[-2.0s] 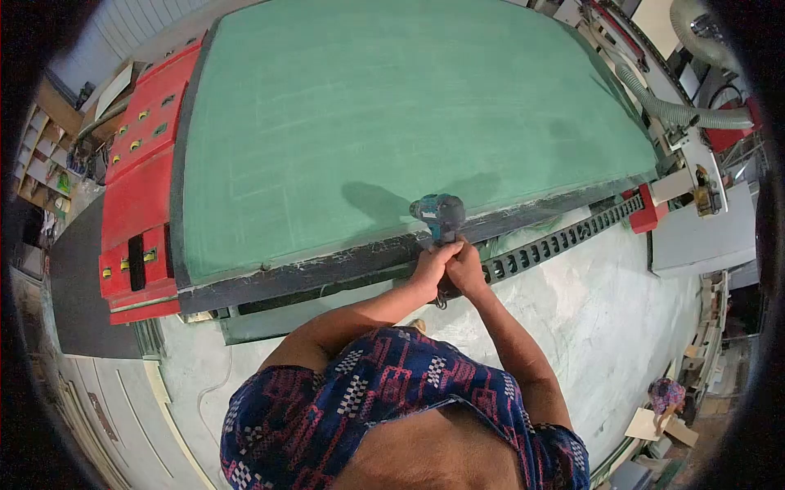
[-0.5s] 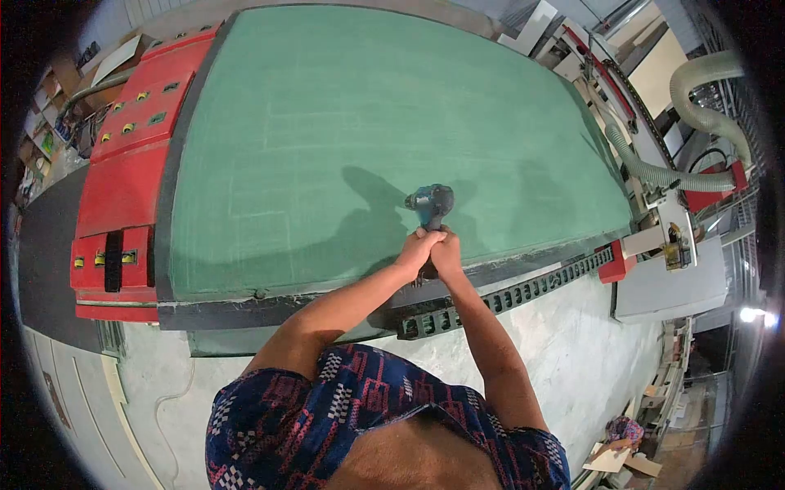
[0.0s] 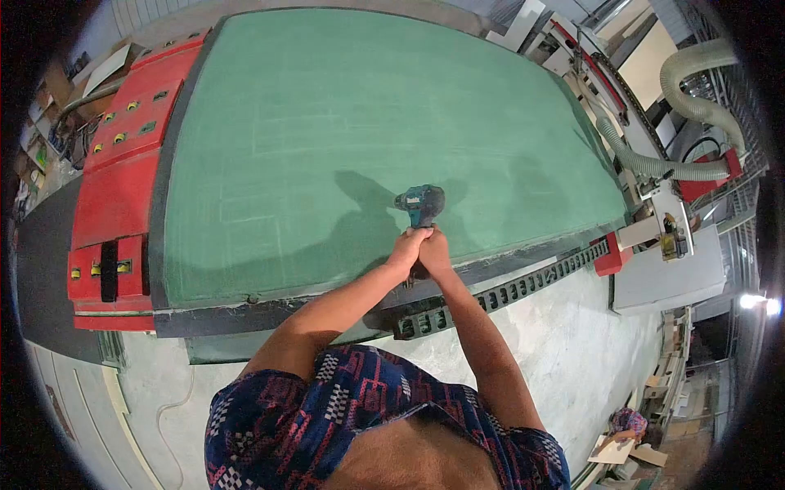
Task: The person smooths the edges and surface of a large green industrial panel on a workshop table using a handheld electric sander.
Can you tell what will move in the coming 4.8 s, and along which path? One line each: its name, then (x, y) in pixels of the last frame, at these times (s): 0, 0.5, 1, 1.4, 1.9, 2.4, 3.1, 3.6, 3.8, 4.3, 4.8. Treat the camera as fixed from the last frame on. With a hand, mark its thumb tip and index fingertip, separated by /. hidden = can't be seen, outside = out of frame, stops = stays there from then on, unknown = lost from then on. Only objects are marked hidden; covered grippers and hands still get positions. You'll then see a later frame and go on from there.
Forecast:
teal and black cordless drill: (421, 208) (421, 210) (420, 206) (415, 167) (413, 163) (390, 161) (355, 164) (354, 172) (359, 192) (364, 209) (363, 209)
left hand: (428, 229)/(427, 236) (428, 230)/(427, 237) (412, 228)/(395, 238) (409, 226)/(389, 224) (408, 227)/(397, 227) (397, 202)/(381, 209) (368, 181)/(368, 188) (371, 195)/(371, 196) (381, 222)/(376, 220) (383, 237)/(383, 238) (376, 231)/(376, 236)
right hand: (414, 230)/(421, 231) (413, 231)/(423, 231) (414, 231)/(416, 234) (405, 184)/(413, 192) (402, 180)/(409, 186) (384, 178)/(391, 187) (347, 183)/(359, 189) (349, 194)/(360, 200) (354, 219)/(366, 226) (358, 236)/(373, 241) (355, 234)/(374, 237)

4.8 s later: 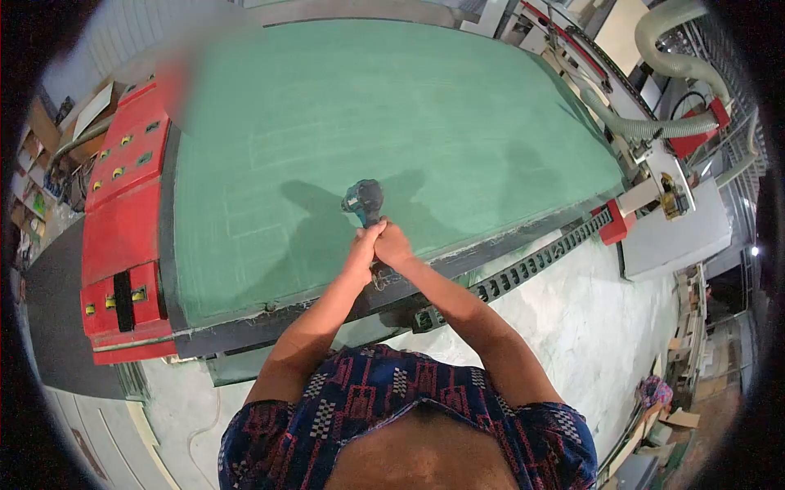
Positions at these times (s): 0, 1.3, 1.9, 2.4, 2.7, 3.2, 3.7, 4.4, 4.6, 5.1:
teal and black cordless drill: (365, 205) (412, 257) (408, 269) (406, 261) (404, 261) (405, 260) (403, 260) (350, 285) (342, 289) (340, 290)
left hand: (381, 223)/(381, 229) (427, 280)/(429, 284) (424, 290)/(425, 293) (420, 279)/(426, 282) (421, 280)/(421, 283) (420, 280)/(422, 281) (415, 281)/(420, 285) (364, 309)/(371, 312) (353, 315)/(362, 316) (350, 313)/(360, 316)
right hand: (361, 229)/(380, 230) (405, 286)/(417, 285) (402, 297)/(415, 293) (403, 287)/(419, 280) (409, 284)/(416, 278) (407, 283)/(414, 277) (404, 285)/(414, 281) (344, 314)/(363, 311) (338, 317)/(358, 314) (334, 317)/(351, 315)

